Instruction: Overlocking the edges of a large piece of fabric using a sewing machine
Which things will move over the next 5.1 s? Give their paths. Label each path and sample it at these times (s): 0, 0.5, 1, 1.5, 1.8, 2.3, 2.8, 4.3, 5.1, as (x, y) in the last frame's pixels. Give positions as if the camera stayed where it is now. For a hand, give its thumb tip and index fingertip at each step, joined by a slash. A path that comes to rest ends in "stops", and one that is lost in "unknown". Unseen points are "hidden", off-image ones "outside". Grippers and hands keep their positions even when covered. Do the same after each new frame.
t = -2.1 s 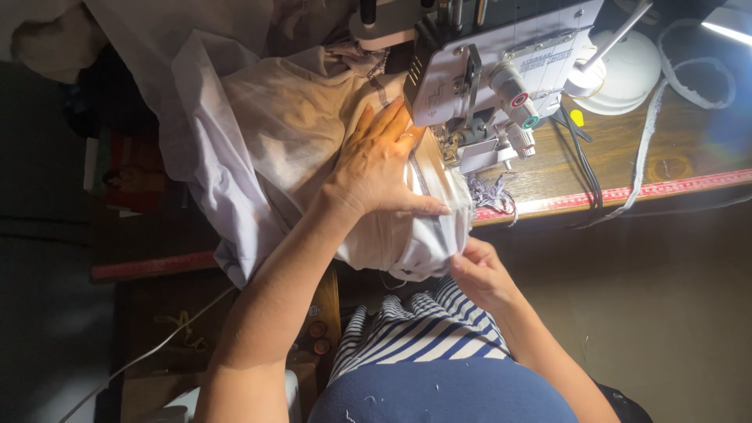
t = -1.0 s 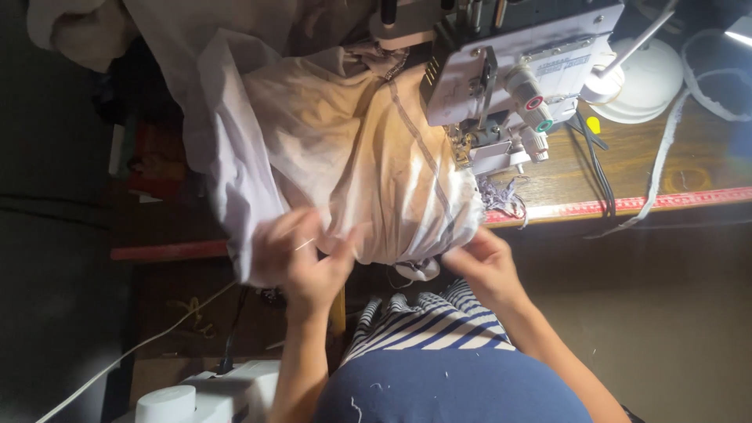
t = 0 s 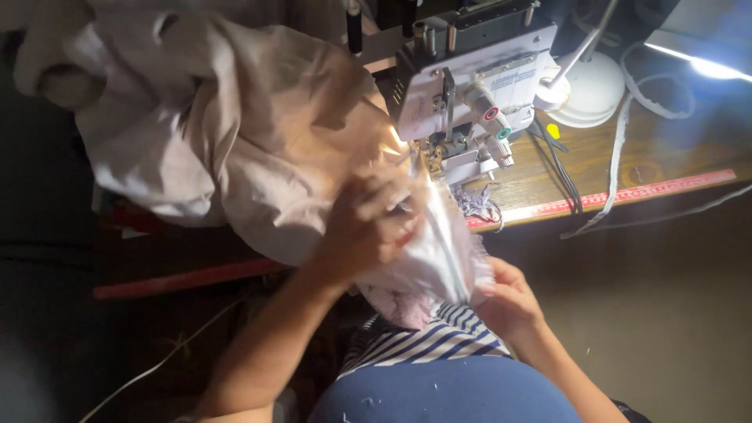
large white fabric: (288, 147) (285, 167) (287, 170) (286, 168) stops
left hand: (401, 214)/(395, 196) (439, 232)/(437, 199) (442, 217)/(417, 172) (441, 215)/(412, 157) (439, 212)/(410, 150) (437, 211)/(417, 159) (451, 216)/(420, 161) (450, 212)/(414, 154) (447, 213)/(411, 144)
right hand: (479, 288)/(471, 274) (487, 280)/(485, 272) (475, 279)/(461, 260) (478, 266)/(465, 259) (475, 262)/(466, 252) (466, 265)/(465, 259) (477, 251)/(467, 255) (454, 260)/(449, 262) (440, 252)/(443, 238)

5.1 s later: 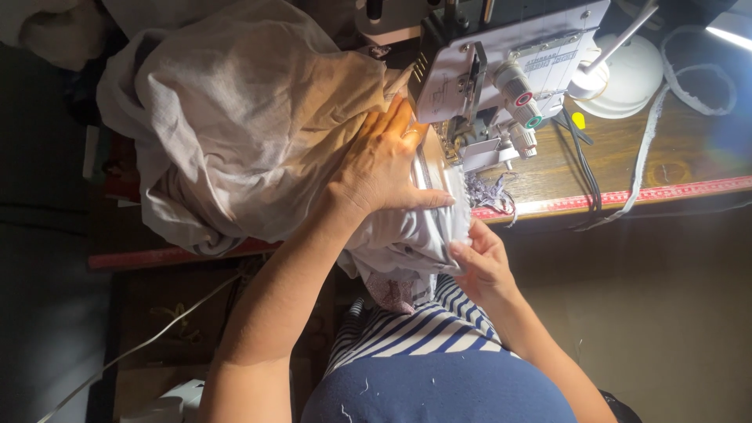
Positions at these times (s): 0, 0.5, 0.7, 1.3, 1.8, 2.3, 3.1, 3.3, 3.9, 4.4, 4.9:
left hand: (456, 203)/(422, 125) (458, 203)/(417, 128) (449, 206)/(414, 129) (447, 212)/(425, 122) (465, 216)/(429, 138) (462, 211)/(428, 136) (450, 200)/(427, 134) (463, 203)/(436, 139) (468, 211)/(430, 138) (457, 214)/(425, 122) (455, 208)/(422, 120)
right hand: (446, 245)/(450, 230) (480, 229)/(479, 242) (443, 258)/(448, 251) (457, 270)/(453, 268) (459, 268)/(456, 270) (458, 263)/(459, 270) (451, 263)/(451, 259) (457, 260)/(456, 261) (465, 257)/(460, 266) (465, 255)/(464, 269) (462, 245)/(464, 256)

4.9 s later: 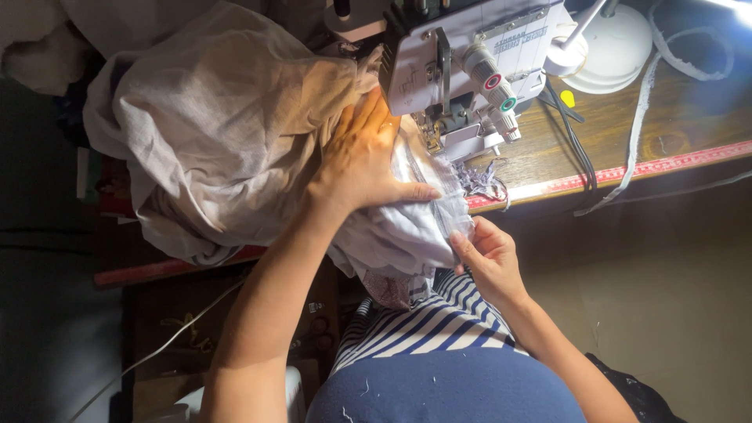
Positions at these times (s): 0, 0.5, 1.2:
left hand: (441, 198)/(402, 112) (443, 200)/(414, 139) (434, 190)/(411, 133)

